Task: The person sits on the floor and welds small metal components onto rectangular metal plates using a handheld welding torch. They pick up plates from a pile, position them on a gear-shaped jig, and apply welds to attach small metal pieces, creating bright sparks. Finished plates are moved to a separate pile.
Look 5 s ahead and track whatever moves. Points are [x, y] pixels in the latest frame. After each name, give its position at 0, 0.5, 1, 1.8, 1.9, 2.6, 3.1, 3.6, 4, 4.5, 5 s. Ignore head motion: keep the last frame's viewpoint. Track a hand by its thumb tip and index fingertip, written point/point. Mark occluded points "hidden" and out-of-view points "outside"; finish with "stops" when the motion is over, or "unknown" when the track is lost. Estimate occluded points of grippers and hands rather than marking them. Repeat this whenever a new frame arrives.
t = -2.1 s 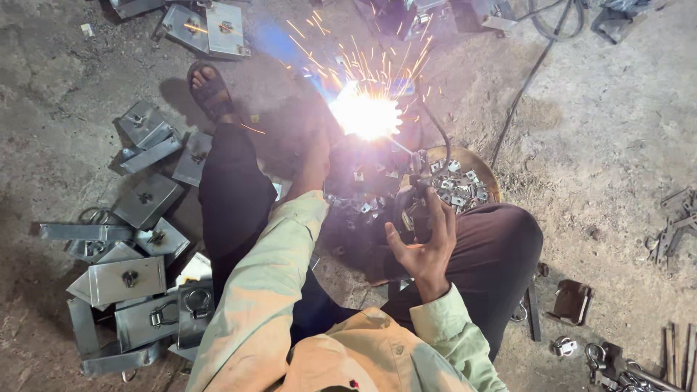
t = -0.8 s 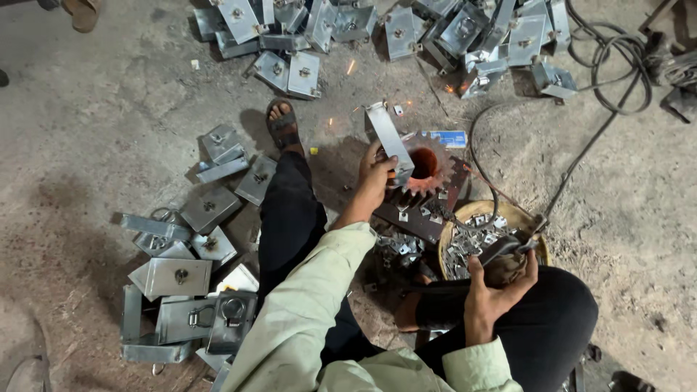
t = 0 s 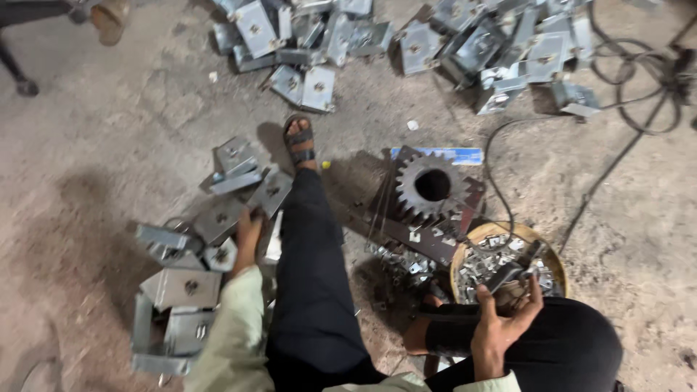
black welding electrode holder: [510, 272] [531, 278] [517, 268] [525, 279] [531, 283] [553, 298] [553, 294] [550, 284] [545, 283] stops
rectangular steel lock box: hidden [302, 228] [302, 228] [262, 205] [264, 172] [437, 177] [445, 175] stops
left hand: [267, 209]/[260, 198] [270, 268]/[259, 262] [307, 242]/[278, 233] [253, 207]/[254, 204] [249, 182]/[245, 186] [386, 178]/[387, 182] [397, 237]/[395, 226] [407, 246]/[406, 231] [412, 249]/[414, 240] [411, 247]/[413, 228] [419, 241]/[410, 237]
right hand: [480, 286]/[532, 276] [501, 292]/[550, 285] [490, 277]/[531, 269] [489, 287]/[556, 285] [494, 294]/[556, 292] [521, 307]/[572, 305] [528, 301]/[573, 296] [529, 293]/[567, 287] [523, 292]/[560, 284] stops

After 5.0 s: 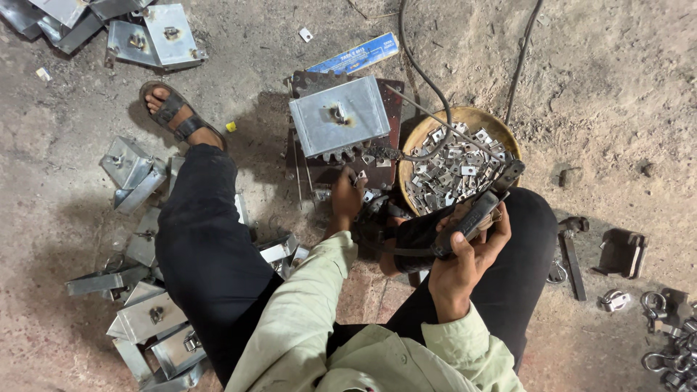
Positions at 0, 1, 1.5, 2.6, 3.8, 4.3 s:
black welding electrode holder: [479, 211] [475, 218] [427, 231] [389, 249] [390, 232] [459, 213]
small metal tab with a hole: [360, 175] [318, 150] [310, 151] hidden hidden [321, 132]
left hand: [366, 179]/[355, 178] [318, 150]/[316, 150] [312, 149]/[314, 151] [316, 150]/[319, 151] [312, 146]/[316, 150] [313, 140]/[313, 144]
right hand: [457, 237]/[500, 201] [447, 247]/[494, 213] [393, 256]/[452, 221] [366, 269]/[402, 223] [375, 257]/[398, 219] [484, 208]/[457, 196]

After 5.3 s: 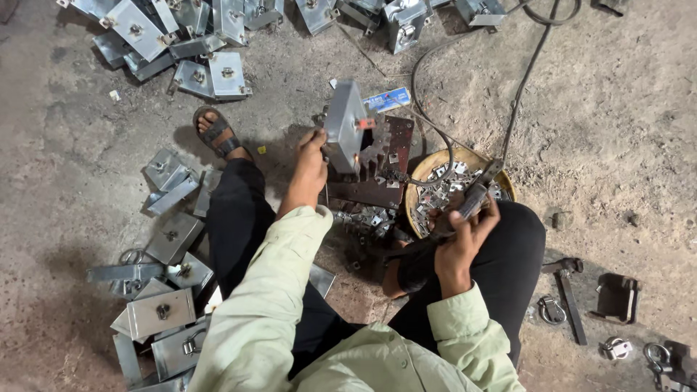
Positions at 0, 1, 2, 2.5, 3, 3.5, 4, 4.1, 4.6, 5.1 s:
black welding electrode holder: [473, 199] [405, 205] [403, 211] [388, 220] [416, 207] [459, 206] [415, 200] [414, 201] [414, 200] [424, 211]
left hand: [322, 132]/[326, 134] [334, 145]/[333, 141] [338, 147]/[337, 142] stops
right hand: [454, 215]/[481, 193] [390, 232]/[412, 198] [399, 233]/[417, 199] [392, 244]/[405, 208] [402, 231]/[428, 197] [428, 220]/[472, 190] [401, 231]/[433, 195] [400, 233]/[431, 194] [402, 232]/[431, 195] [404, 229]/[431, 202]

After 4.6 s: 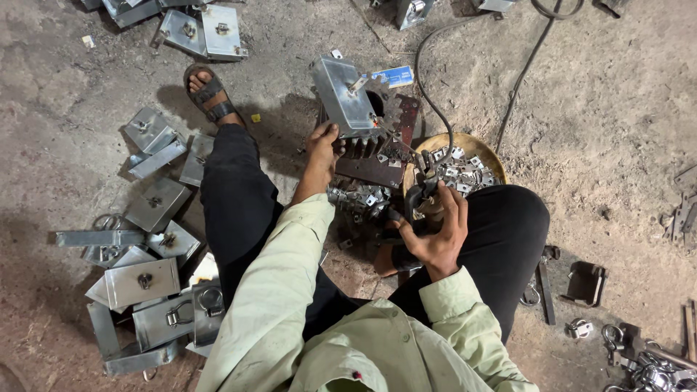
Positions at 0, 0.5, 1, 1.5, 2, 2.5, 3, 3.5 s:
black welding electrode holder: [423, 187] [431, 199] [420, 195] [419, 200] [412, 196] [422, 198] [498, 190] [515, 185]
rectangular steel lock box: [347, 95] [346, 96] [346, 99] [347, 100] [346, 100] [347, 103] [343, 106] [360, 111]
small metal tab with a hole: [377, 121] [376, 123] [375, 125] hidden hidden hidden [373, 133] [394, 96]
left hand: [337, 125]/[339, 121] [336, 127]/[339, 122] [336, 128]/[338, 123] [338, 132]/[340, 125] [336, 130]/[339, 127] [333, 140]/[333, 133] [331, 133]/[333, 131] [386, 148]/[379, 156]
right hand: [407, 219]/[442, 183] [409, 216]/[440, 191] [402, 220]/[439, 188] [402, 219]/[436, 185] [399, 219]/[429, 182] [405, 214]/[431, 181] [465, 200]/[517, 185] [486, 191]/[530, 180]

